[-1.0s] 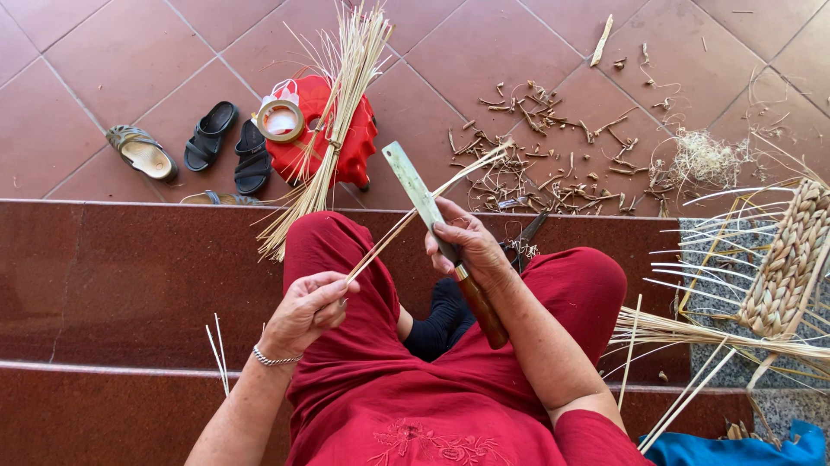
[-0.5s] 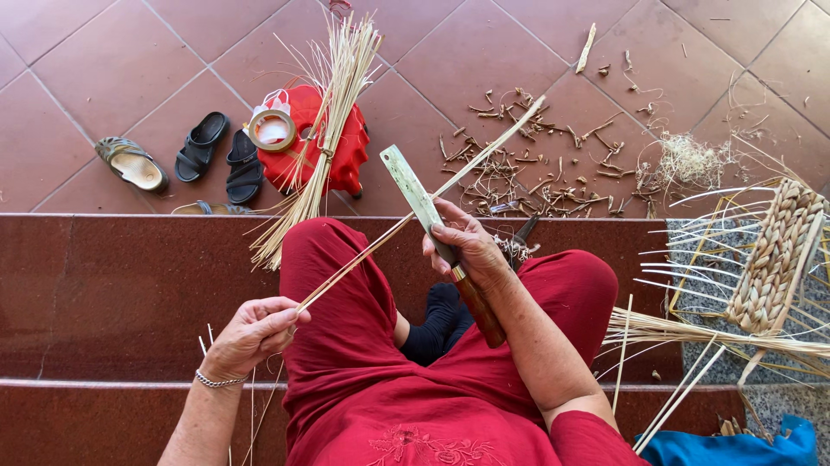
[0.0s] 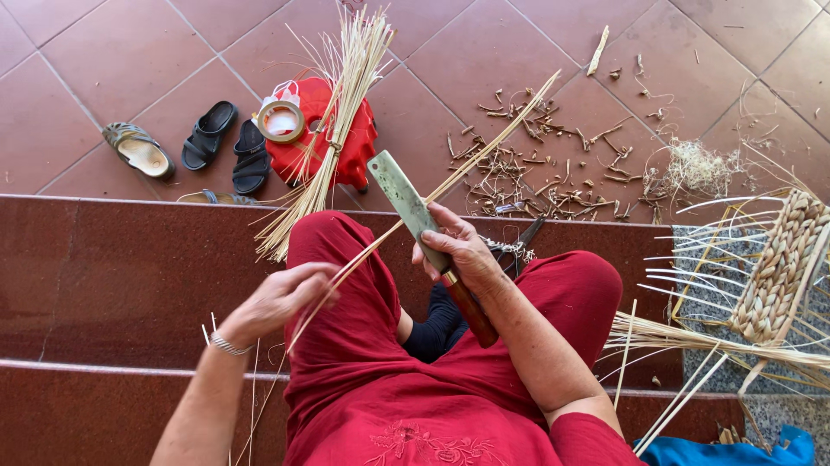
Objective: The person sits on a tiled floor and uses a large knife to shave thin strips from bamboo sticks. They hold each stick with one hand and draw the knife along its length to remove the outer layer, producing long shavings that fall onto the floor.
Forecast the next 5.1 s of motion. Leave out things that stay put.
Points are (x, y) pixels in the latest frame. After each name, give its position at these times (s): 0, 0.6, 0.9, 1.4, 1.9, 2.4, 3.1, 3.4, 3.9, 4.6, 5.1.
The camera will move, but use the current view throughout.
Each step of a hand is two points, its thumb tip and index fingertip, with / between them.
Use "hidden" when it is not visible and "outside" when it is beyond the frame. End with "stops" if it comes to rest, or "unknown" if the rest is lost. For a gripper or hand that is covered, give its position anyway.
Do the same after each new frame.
large knife with wooden handle: (433, 249) (436, 257) (452, 246) (484, 232) (538, 215) (452, 248) (424, 262) (422, 265) (453, 249) (506, 221) (501, 219)
pair of thin bamboo strips: (396, 228) (401, 235) (404, 230) (393, 230) (372, 225) (390, 204) (433, 206) (426, 210) (373, 243) (308, 261) (299, 229)
left hand: (320, 281)/(336, 275) (384, 246)/(385, 245) (351, 257)/(353, 259) (305, 270)/(307, 267) (277, 264)/(282, 262) (367, 224)/(366, 212) (387, 233)/(393, 222) (385, 240)/(392, 241) (351, 259)/(357, 258) (280, 279)/(288, 277) (299, 237)/(303, 239)
right hand: (427, 235)/(418, 203) (431, 242)/(422, 222) (453, 232)/(438, 209) (484, 216)/(474, 190) (554, 187)/(551, 164) (452, 233)/(429, 202) (413, 244)/(402, 218) (417, 248)/(400, 219) (451, 233)/(435, 207) (510, 199)/(502, 175) (503, 202)/(485, 168)

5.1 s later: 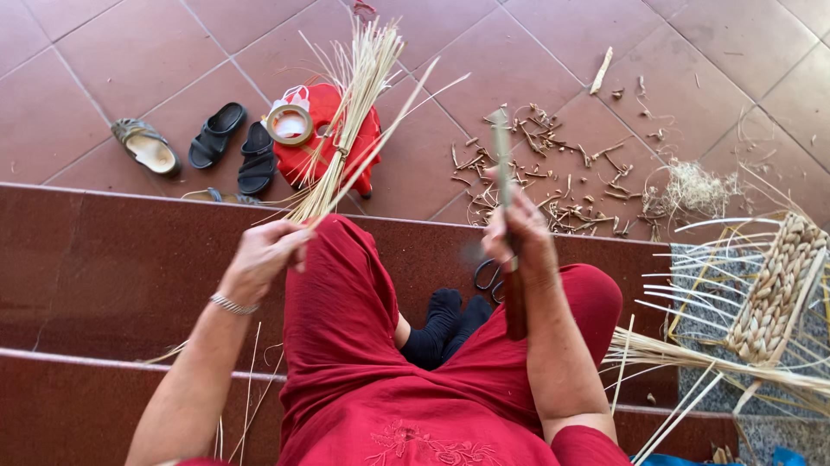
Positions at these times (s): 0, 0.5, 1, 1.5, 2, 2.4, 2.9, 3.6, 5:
large knife with wooden handle: (508, 223) (449, 244) (492, 227) (410, 284) (427, 269) (410, 287) (411, 282) (423, 277) (443, 262)
pair of thin bamboo strips: (309, 227) (451, 193) (464, 190) (405, 233) (395, 237) (394, 233) (400, 226) (385, 245) (406, 234)
left hand: (308, 234)/(311, 237) (377, 238)/(386, 246) (350, 260)/(357, 260) (372, 261)/(374, 250) (366, 256)/(365, 248) (366, 256)/(370, 249) (370, 258)/(376, 256) (369, 258)/(375, 255) (330, 287)/(334, 281)
right hand: (511, 207)/(494, 173) (445, 229)/(436, 200) (492, 211)/(478, 178) (399, 270)/(385, 234) (420, 253)/(404, 218) (401, 273)/(388, 240) (400, 277)/(395, 232) (413, 264)/(413, 217) (437, 242)/(422, 218)

